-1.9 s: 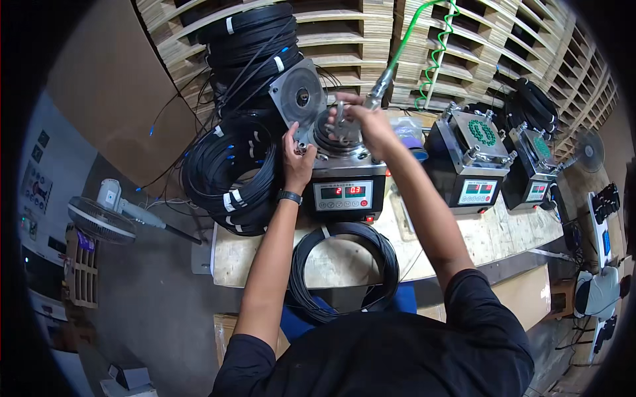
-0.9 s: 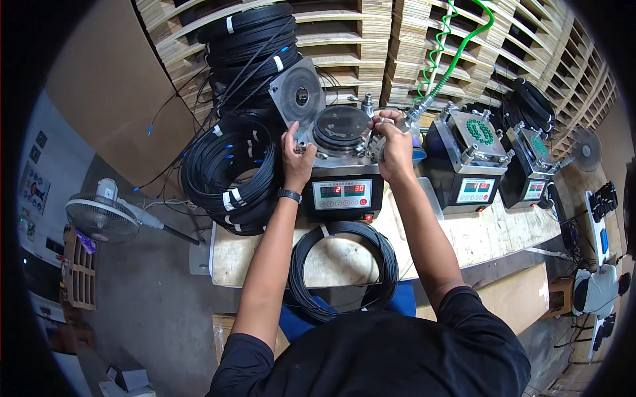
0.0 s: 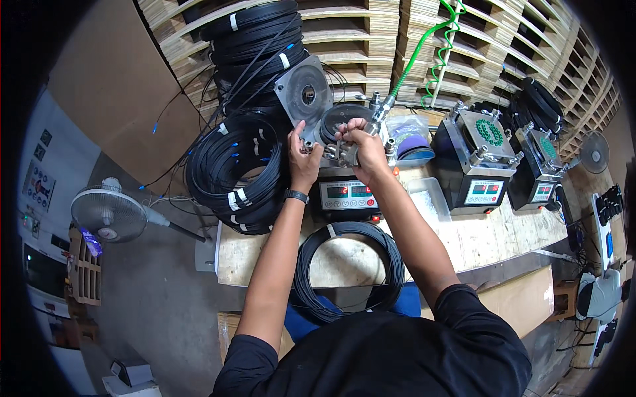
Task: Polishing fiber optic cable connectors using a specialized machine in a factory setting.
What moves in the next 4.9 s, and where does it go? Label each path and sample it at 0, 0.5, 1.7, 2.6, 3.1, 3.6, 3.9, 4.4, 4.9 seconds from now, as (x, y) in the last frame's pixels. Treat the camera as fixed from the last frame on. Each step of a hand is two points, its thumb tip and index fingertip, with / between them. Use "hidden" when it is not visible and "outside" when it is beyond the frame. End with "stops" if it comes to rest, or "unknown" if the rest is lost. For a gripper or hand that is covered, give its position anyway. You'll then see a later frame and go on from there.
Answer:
metal spray gun with green hose: (358, 142) (351, 129) (366, 125) (434, 145) (414, 114) (375, 112) (368, 113) (377, 105) (401, 111)
right hand: (345, 136)/(349, 127) (347, 115)/(355, 107) (349, 117)/(353, 113) (424, 135)/(429, 130) (398, 105)/(400, 102) (361, 106)/(362, 104) (358, 98)/(365, 95) (369, 88)/(375, 85) (385, 106)/(390, 99)

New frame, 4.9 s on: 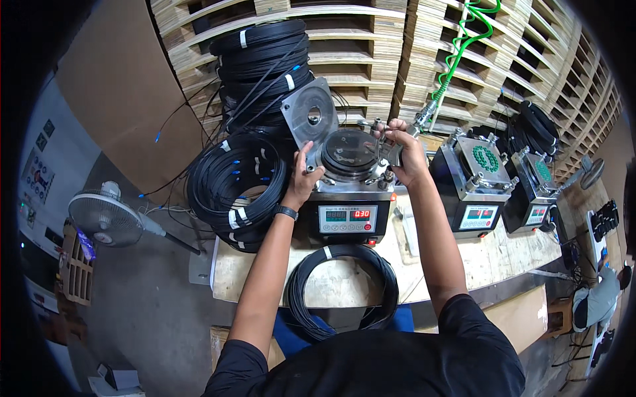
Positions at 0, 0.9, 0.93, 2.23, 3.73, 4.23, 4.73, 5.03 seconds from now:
metal spray gun with green hose: (402, 139) (405, 145) (404, 145) (401, 150) (363, 137) (393, 139) (372, 136) (395, 130)
round black polishing pad: (351, 148) (351, 148) (351, 148) (336, 128) (320, 124) stops
left hand: (321, 169)/(312, 144) (318, 169)/(298, 153) (317, 168)/(297, 151) (328, 143)/(323, 139) (316, 143)/(310, 131) stops
right hand: (387, 134)/(393, 127) (394, 131)/(398, 127) (393, 131)/(398, 127) (387, 141)/(390, 130) (351, 131)/(356, 124) (383, 130)/(387, 126) (364, 128)/(371, 120) (378, 131)/(375, 131)

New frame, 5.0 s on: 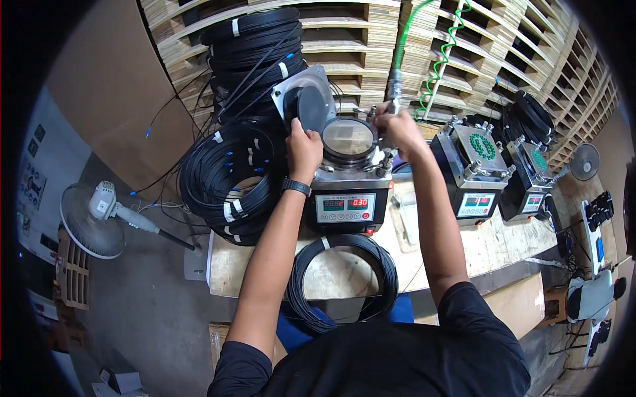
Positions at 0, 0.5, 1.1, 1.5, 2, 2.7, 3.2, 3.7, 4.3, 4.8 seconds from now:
metal spray gun with green hose: (393, 117) (412, 125) (405, 118) (393, 118) (377, 119) (379, 114) (404, 120) (400, 122) (392, 118) (395, 117)
round black polishing pad: (311, 110) (310, 110) (340, 108) (346, 127) (343, 129) (341, 113) (348, 131) (351, 125) (352, 123) (351, 136)
left hand: (310, 131)/(302, 123) (309, 131)/(304, 125) (324, 126)/(321, 119) (334, 138)/(333, 127) (335, 135)/(331, 126) (322, 126)/(318, 124) (333, 141)/(330, 130) (341, 141)/(330, 133) (336, 144)/(335, 123) (321, 146)/(327, 132)
right hand: (376, 119)/(373, 119) (401, 119)/(402, 115) (388, 119)/(390, 111) (375, 121)/(376, 110) (362, 114)/(365, 105) (365, 109)/(368, 104) (392, 111)/(391, 109) (385, 115)/(384, 114) (372, 112)/(371, 126) (381, 108)/(381, 121)

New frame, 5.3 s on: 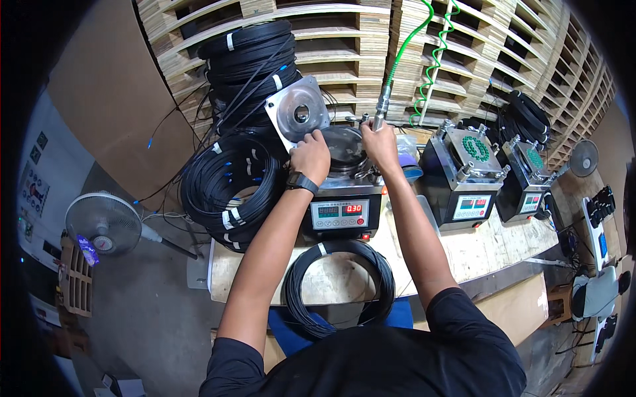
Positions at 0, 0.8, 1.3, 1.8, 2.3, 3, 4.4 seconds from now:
metal spray gun with green hose: (377, 126) (382, 127) (371, 124) (367, 118) (347, 114) (319, 110) (360, 148)
left hand: (317, 151)/(313, 141) (344, 163)/(327, 147) (343, 159)/(325, 143) (329, 148)/(321, 139) (323, 156)/(320, 143) (311, 148)/(299, 136) (308, 149)/(301, 142)
right hand: (366, 126)/(366, 130) (375, 124)/(374, 122) (365, 122)/(363, 120) (363, 119)/(360, 116) (355, 121)/(349, 117) (342, 106)/(337, 101) (382, 149)/(375, 143)

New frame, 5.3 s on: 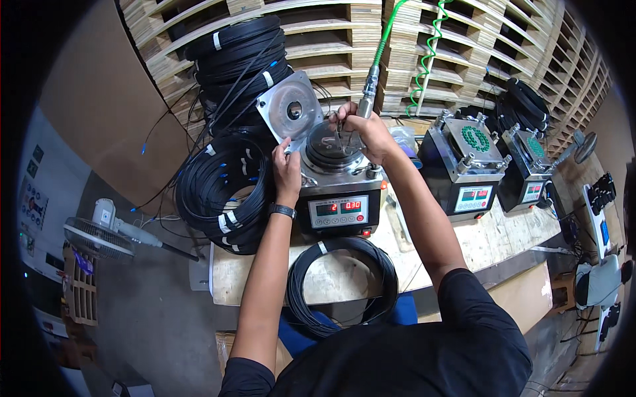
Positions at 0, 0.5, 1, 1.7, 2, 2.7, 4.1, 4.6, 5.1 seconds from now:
metal spray gun with green hose: (358, 121) (422, 109) (421, 103) (471, 84) stops
clear squeeze bottle with orange cap: (384, 189) (384, 189) (384, 189) (392, 182) (400, 155) (358, 127) (343, 113) (341, 112) (355, 114)
right hand: (346, 126)/(342, 117) (401, 106)/(405, 101) (409, 109)/(417, 106) (385, 192)/(393, 178) (393, 158)/(402, 153) (360, 127)/(380, 105) (343, 117)/(357, 107) (335, 118)/(353, 104) (348, 115)/(370, 92)

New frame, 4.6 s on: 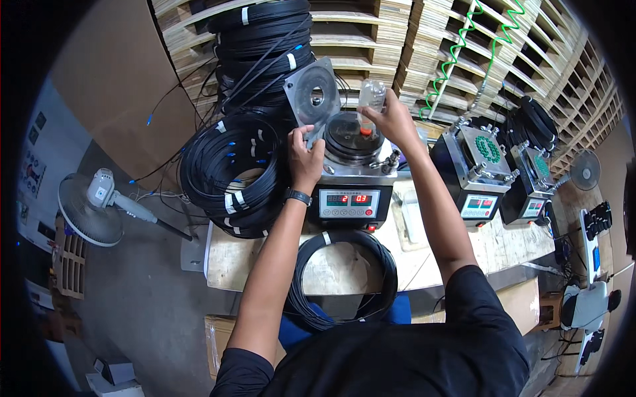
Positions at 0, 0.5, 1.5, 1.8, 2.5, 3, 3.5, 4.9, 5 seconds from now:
square metal polishing fixture with blue connectors: (314, 95) (314, 96) (315, 96) (318, 95) (319, 101) (365, 122) (353, 127) (351, 133) (351, 133)
clear squeeze bottle with orange cap: (370, 104) (382, 109) (395, 190) stops
left hand: (317, 141)/(311, 129) (317, 143)/(311, 130) (315, 140)/(291, 121) (317, 140)/(292, 120) (322, 140)/(309, 121) (320, 136)/(314, 129) (315, 135)/(320, 138) (308, 137)/(313, 134) (308, 137)/(313, 135)
right hand: (358, 110)/(376, 99) (370, 109)/(393, 90) (384, 203)/(395, 181) (399, 168)/(405, 154) (331, 68)/(326, 83) (394, 115)/(388, 115) (380, 122)/(373, 127) (366, 102)/(376, 95) (360, 105)/(367, 99)

